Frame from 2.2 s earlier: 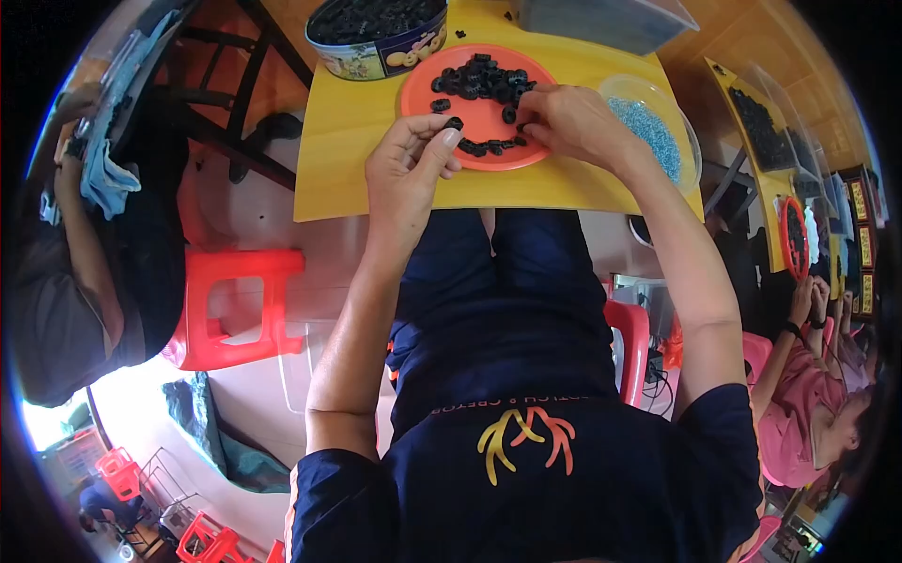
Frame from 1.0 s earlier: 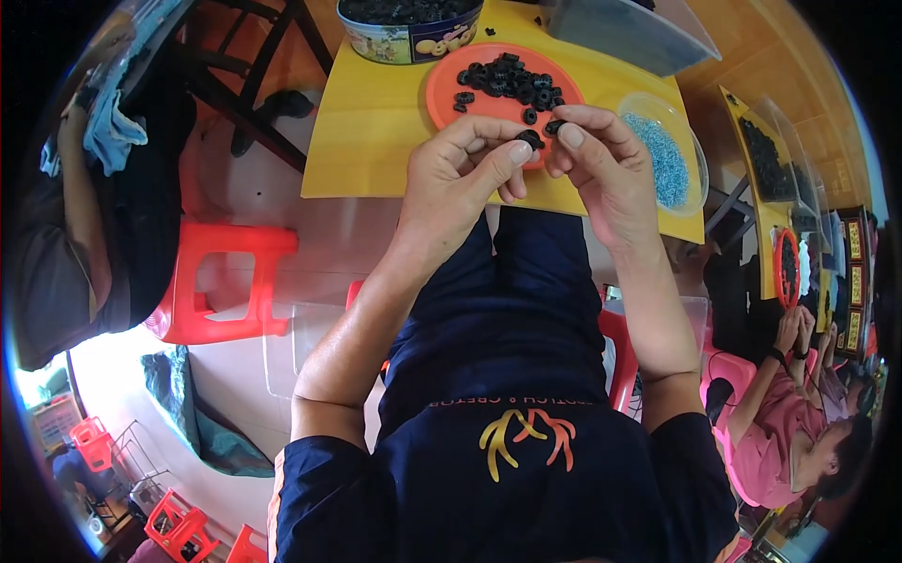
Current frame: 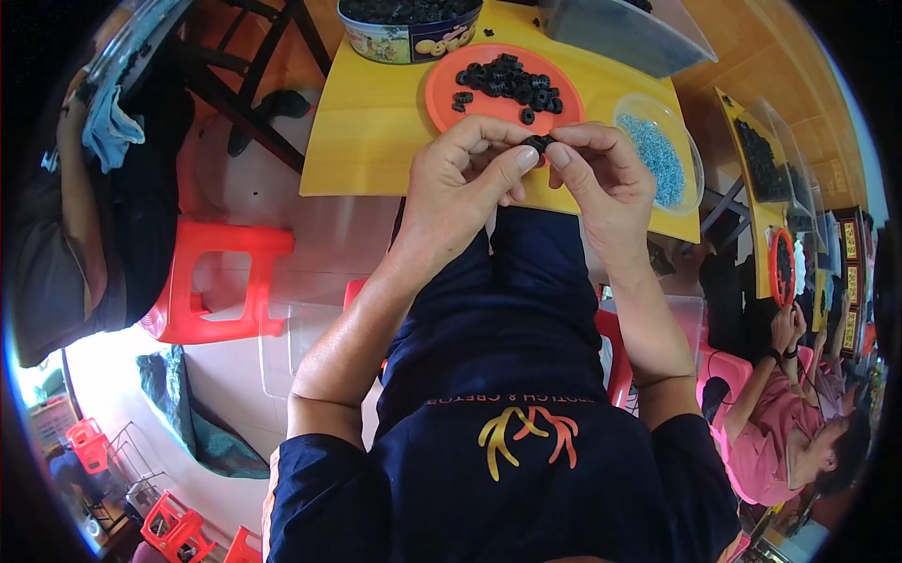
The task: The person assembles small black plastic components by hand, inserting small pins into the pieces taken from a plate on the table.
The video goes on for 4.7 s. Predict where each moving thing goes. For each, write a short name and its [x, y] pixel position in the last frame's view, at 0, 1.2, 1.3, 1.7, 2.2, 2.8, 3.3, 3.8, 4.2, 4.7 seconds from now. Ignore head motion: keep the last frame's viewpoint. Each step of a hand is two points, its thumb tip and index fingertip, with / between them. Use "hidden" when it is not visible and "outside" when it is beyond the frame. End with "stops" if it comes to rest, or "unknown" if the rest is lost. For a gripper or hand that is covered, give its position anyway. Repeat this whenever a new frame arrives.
black oval plastic housing: [533, 144] [542, 155] [542, 155] [541, 154] [543, 169] [552, 167] [546, 168] [545, 164] [534, 171] [537, 167]
small black plastic insert: [547, 142] [557, 159] [556, 158] [555, 157] hidden hidden hidden hidden hidden hidden
left hand: [529, 153]/[527, 142] [541, 166]/[538, 152] [541, 166]/[538, 149] [538, 161]/[537, 147] [544, 174]/[543, 166] [550, 175]/[547, 159] [546, 176]/[545, 164] [543, 170]/[543, 162] [524, 176]/[529, 167] [514, 175]/[506, 175]
right hand: [558, 157]/[558, 134] [567, 174]/[569, 150] [565, 172]/[570, 151] [564, 168]/[570, 153] [569, 181]/[575, 168] [576, 182]/[575, 166] [570, 175]/[573, 163] [567, 176]/[571, 169] [554, 190]/[558, 178] [544, 191]/[552, 183]

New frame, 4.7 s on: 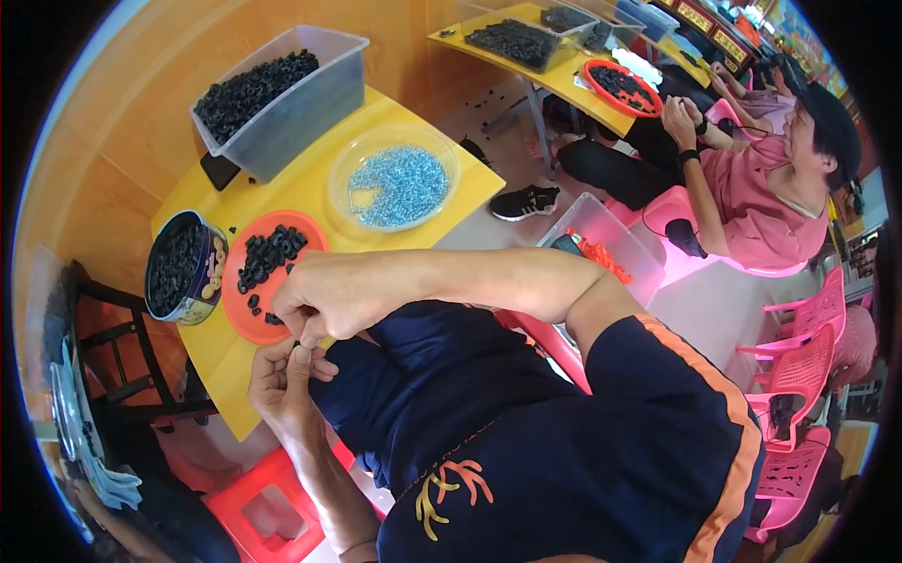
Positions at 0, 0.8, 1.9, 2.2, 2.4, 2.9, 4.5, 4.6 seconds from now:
black oval plastic housing: [289, 338] [288, 331] [299, 328] [283, 324] [286, 325] [289, 325] [299, 321] [299, 321]
left hand: [298, 342]/[298, 343] [288, 340]/[284, 330] [303, 334]/[304, 327] [287, 332]/[286, 322] [286, 335]/[283, 320] [293, 332]/[287, 319] [302, 328]/[297, 321] [303, 328]/[298, 321]
right hand: [314, 338]/[314, 328] [299, 331]/[293, 316] [308, 322]/[315, 315] [293, 320]/[294, 315] [298, 317]/[290, 309] [304, 314]/[295, 307] [312, 313]/[304, 310] [313, 313]/[305, 311]

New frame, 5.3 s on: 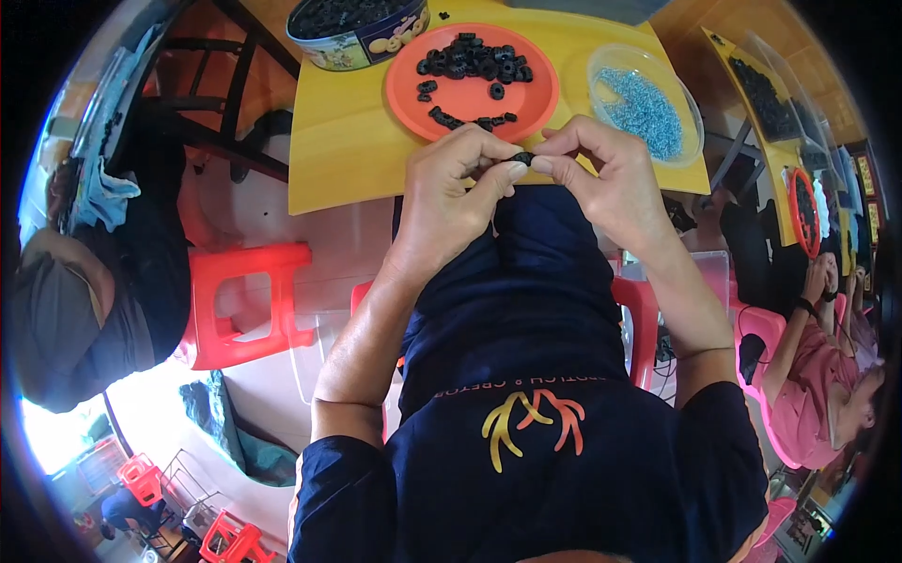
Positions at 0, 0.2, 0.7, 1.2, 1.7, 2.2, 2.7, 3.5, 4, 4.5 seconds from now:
black oval plastic housing: [521, 158] [509, 162] [506, 138] [497, 137] [513, 166] hidden hidden hidden hidden hidden
left hand: [516, 163]/[512, 157] [504, 167]/[503, 161] [498, 149]/[496, 135] [498, 148]/[496, 137] [508, 171]/[512, 159] [384, 23]/[384, 9] [354, 15]/outside [357, 142]/[356, 118] [359, 145]/[357, 118] [361, 149]/[359, 121]
right hand: [543, 161]/[548, 155] [532, 167]/[537, 158] [532, 144]/[521, 127] [517, 143]/[529, 140] [522, 179]/[538, 168] [561, 103]/[567, 99] [510, 91]/[512, 83] [561, 49]/[560, 39] [696, 101]/[696, 95] [681, 108]/[679, 112]

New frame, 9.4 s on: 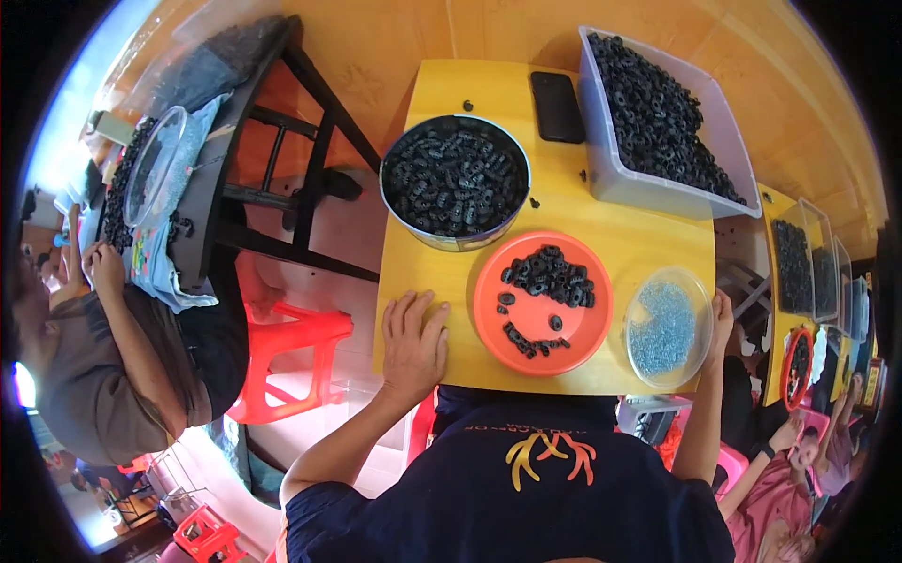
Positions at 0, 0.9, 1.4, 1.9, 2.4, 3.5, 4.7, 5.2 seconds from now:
black oval plastic housing: [555, 322] [555, 322] [555, 322] [555, 322] [557, 319] [553, 329] [510, 318] [511, 319]
left hand: [441, 334]/[443, 306] [438, 329]/[440, 303] [399, 314]/[371, 293] [527, 407]/[514, 401] [450, 349]/[439, 326] [545, 336]/[549, 318] [509, 327]/[511, 308] [509, 328]/[511, 309]
right hand: [717, 293]/[711, 288] [717, 291]/[710, 286] [731, 280]/[731, 267] [578, 332]/[582, 325] [562, 327]/[566, 312] [565, 338]/[566, 322] [649, 317]/[646, 308] [640, 316]/[641, 307]

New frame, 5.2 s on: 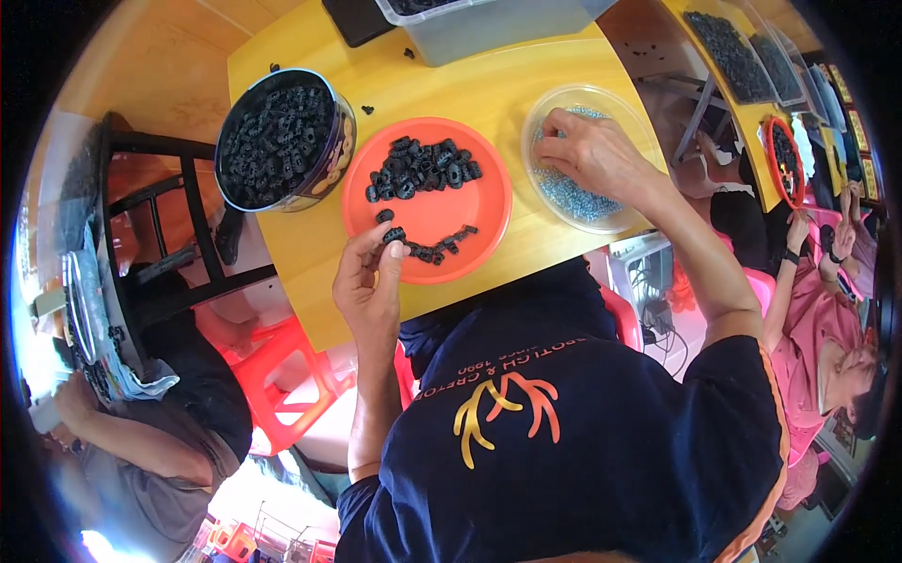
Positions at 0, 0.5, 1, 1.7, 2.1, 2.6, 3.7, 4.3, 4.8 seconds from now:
black oval plastic housing: [393, 236] [399, 233] [402, 230] [400, 234] [406, 231] [420, 225] [444, 240] [392, 304] [371, 282]
small blue metal pin: hidden hidden hidden hidden hidden [565, 137] [462, 232] [403, 299] [378, 275]
left hand: [396, 247]/[387, 227] [398, 245]/[388, 222] [405, 243]/[395, 221] [403, 246]/[392, 225] [407, 241]/[400, 221] [421, 232]/[417, 214] [448, 245]/[447, 227] [397, 307]/[396, 291] [378, 285]/[374, 272]
right hand: [553, 160]/[549, 151] [569, 155]/[567, 146] [550, 161]/[554, 153] [549, 148]/[555, 145] [547, 153]/[552, 148] [554, 151]/[554, 141] [475, 236]/[468, 226] [468, 225]/[468, 212] [463, 200]/[462, 189]

